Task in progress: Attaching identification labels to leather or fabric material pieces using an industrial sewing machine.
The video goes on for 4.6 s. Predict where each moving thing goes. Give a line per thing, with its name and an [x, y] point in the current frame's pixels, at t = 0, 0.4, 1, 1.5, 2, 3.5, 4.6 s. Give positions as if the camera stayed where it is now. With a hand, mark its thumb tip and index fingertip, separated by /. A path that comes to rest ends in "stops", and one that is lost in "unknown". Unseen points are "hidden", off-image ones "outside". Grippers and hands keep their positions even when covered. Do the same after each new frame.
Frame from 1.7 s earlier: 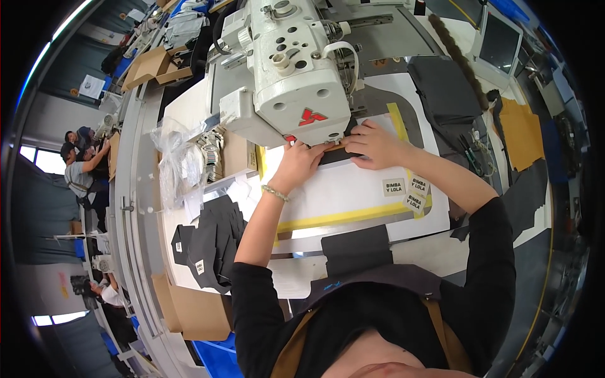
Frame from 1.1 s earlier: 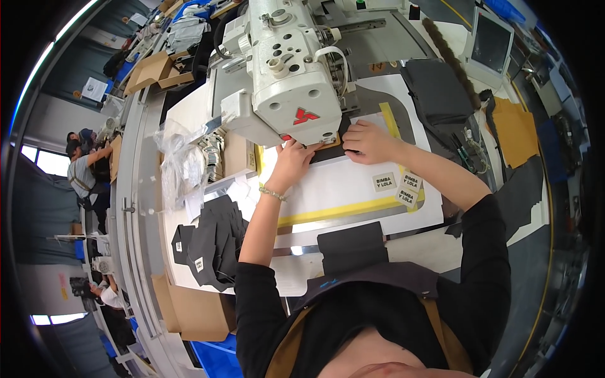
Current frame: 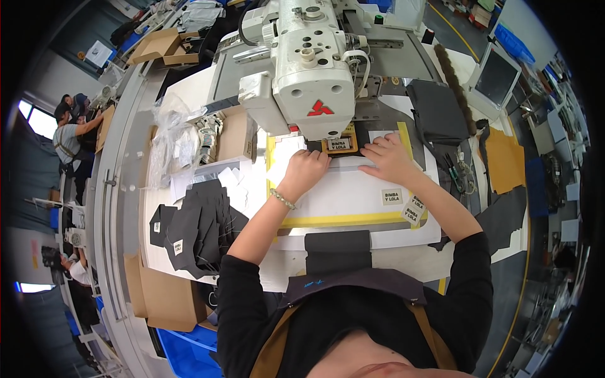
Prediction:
black fabric panel with sewn label: [340, 148] [339, 154] [349, 187] [347, 190] [346, 189] [337, 212] [321, 192]
green-handled thread snips: [454, 177] [454, 177] [454, 177] [459, 175] [492, 166] [359, 164] [411, 148]
left hand: [323, 162]/[317, 165] [315, 168]/[321, 163] [327, 224]/[335, 215] [327, 227]/[337, 216] [332, 216]/[339, 210] [363, 245]/[367, 239] [286, 209]/[293, 199]
right hand: [364, 166]/[364, 152] [371, 163]/[363, 157] [390, 215]/[385, 205] [453, 174]/[461, 167] [492, 163]/[491, 160] [367, 166]/[351, 161] [412, 156]/[409, 141]

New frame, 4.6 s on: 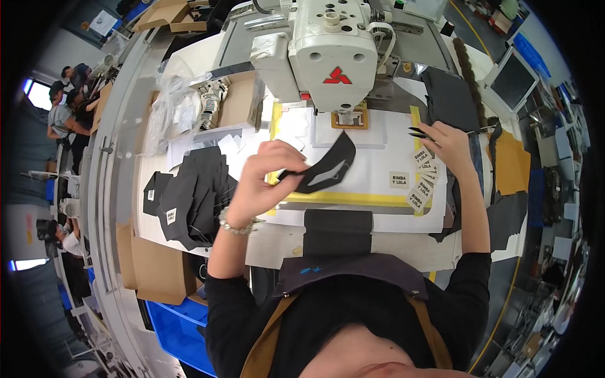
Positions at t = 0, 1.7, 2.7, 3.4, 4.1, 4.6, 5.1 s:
black fabric panel with sewn label: [327, 166] [186, 203] stops
green-handled thread snips: [423, 133] [456, 153] stops
small white backing square: hidden [241, 138] [335, 166] [358, 141] [345, 138] [350, 122] [352, 120]
left hand: [291, 180]/[299, 170] [240, 147]/[240, 133] [336, 175]/[335, 142] [348, 169]/[355, 144] [340, 160]/[340, 141] [355, 155]/[350, 131] [358, 151]/[352, 126]
right hand: [423, 142]/[421, 127] [457, 158]/[459, 145] [342, 171]/[343, 168] [369, 147]/[367, 141] [351, 164]/[353, 136] [347, 163]/[351, 137] [343, 162]/[349, 140]

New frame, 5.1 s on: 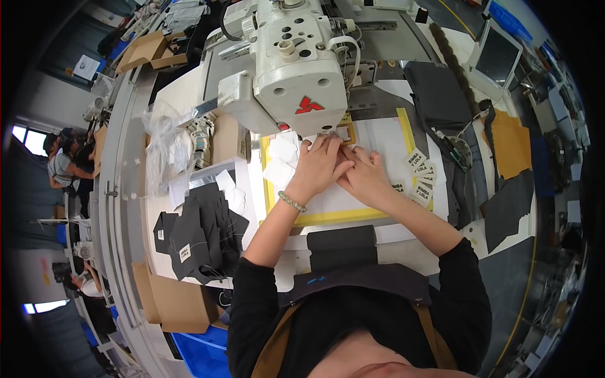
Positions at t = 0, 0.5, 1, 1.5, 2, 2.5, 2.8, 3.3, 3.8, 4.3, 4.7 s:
stack of black fabric panels: [342, 247] [342, 247] [342, 247] [355, 258] [347, 255] [341, 218] [341, 217] [339, 217] [338, 216] [336, 209] [334, 209]
left hand: [350, 165]/[340, 141] [342, 158]/[341, 142] [337, 164]/[344, 148] [337, 255]/[343, 246] [338, 242]/[343, 232] [338, 195]/[345, 174] [336, 192]/[344, 175] [338, 186]/[341, 177] [341, 186]/[350, 173] [334, 178]/[344, 166] [334, 180]/[343, 172]
right hand: [337, 178]/[339, 155] [344, 183]/[346, 159] [393, 224]/[393, 216] [380, 251]/[381, 237] [367, 255]/[361, 233] [368, 230]/[369, 207] [368, 231]/[369, 209] [368, 230]/[369, 213] [368, 228]/[367, 213] [365, 223]/[364, 209] [362, 224]/[362, 211]

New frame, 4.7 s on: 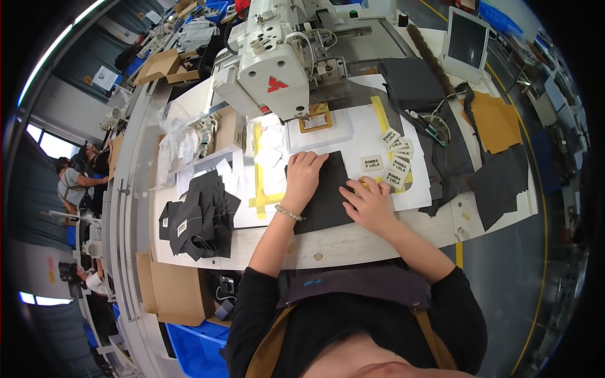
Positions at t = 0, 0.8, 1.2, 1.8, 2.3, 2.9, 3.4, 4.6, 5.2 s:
stack of black fabric panels: [320, 193] [320, 192] [333, 195] [323, 196] stops
black fabric panel: hidden [321, 190] [328, 176] [369, 122] [370, 123] [361, 130] [354, 124] [318, 132] [317, 130]
left hand: [317, 164]/[325, 156] [327, 188]/[317, 183] [313, 171]/[312, 167] [349, 169]/[350, 141] [349, 144]/[354, 135] [334, 157]/[341, 149] [328, 150]/[334, 143] [296, 155]/[301, 146] [302, 160]/[295, 152]
right hand: [346, 204]/[344, 190] [349, 199]/[332, 189] [360, 189]/[338, 164] [392, 128]/[394, 107] [388, 132]/[389, 110] [385, 146]/[385, 115] [377, 132]/[377, 102] [351, 148]/[341, 138] [360, 141]/[354, 137]

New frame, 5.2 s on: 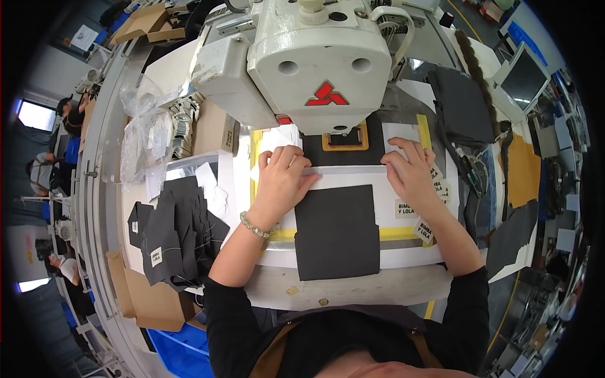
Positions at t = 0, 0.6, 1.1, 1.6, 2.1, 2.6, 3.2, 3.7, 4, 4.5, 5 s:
BIMBA Y LOLA label: [406, 209] [406, 209] [406, 209] [406, 209] [406, 209] [398, 202] [355, 154] [345, 144] [343, 140] stops
left hand: [313, 177]/[307, 167] [313, 175]/[307, 169] [311, 175]/[307, 171] [313, 176]/[313, 163] [312, 175]/[310, 162] [338, 181]/[351, 165] [336, 164]/[346, 157] [331, 155]/[337, 149] [334, 162]/[337, 153] [332, 165]/[341, 150] [339, 166]/[342, 141]
right hand: [391, 167]/[387, 162] [394, 166]/[389, 165] [387, 176]/[382, 163] [388, 175]/[383, 164] [427, 194]/[426, 178] [401, 205]/[403, 196] [357, 148]/[357, 144] [356, 149]/[352, 143] [357, 143]/[353, 138] [356, 141]/[351, 135] [357, 148]/[354, 139]

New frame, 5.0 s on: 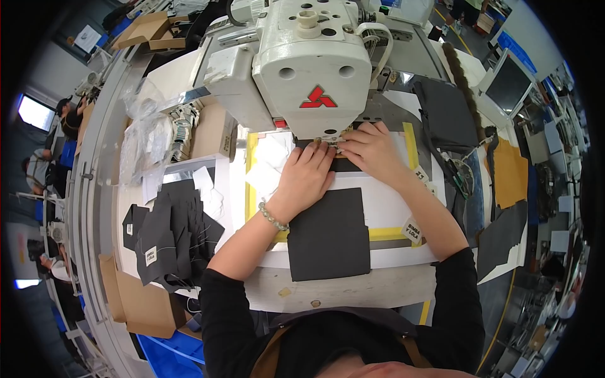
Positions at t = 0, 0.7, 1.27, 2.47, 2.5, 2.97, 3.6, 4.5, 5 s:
left hand: [329, 172]/[332, 149] [328, 175]/[308, 140] [329, 173]/[308, 135] [329, 177]/[308, 138] [329, 177]/[309, 138] [326, 166]/[305, 130] [327, 164]/[302, 133] [312, 176]/[309, 146] [317, 172]/[322, 151]
right hand: [346, 156]/[343, 147] [341, 165]/[333, 150] [339, 163]/[329, 151] [342, 163]/[331, 151] [342, 163]/[331, 151] [341, 150]/[330, 141] [342, 148]/[337, 138] [338, 175]/[331, 159] [339, 176]/[335, 157]

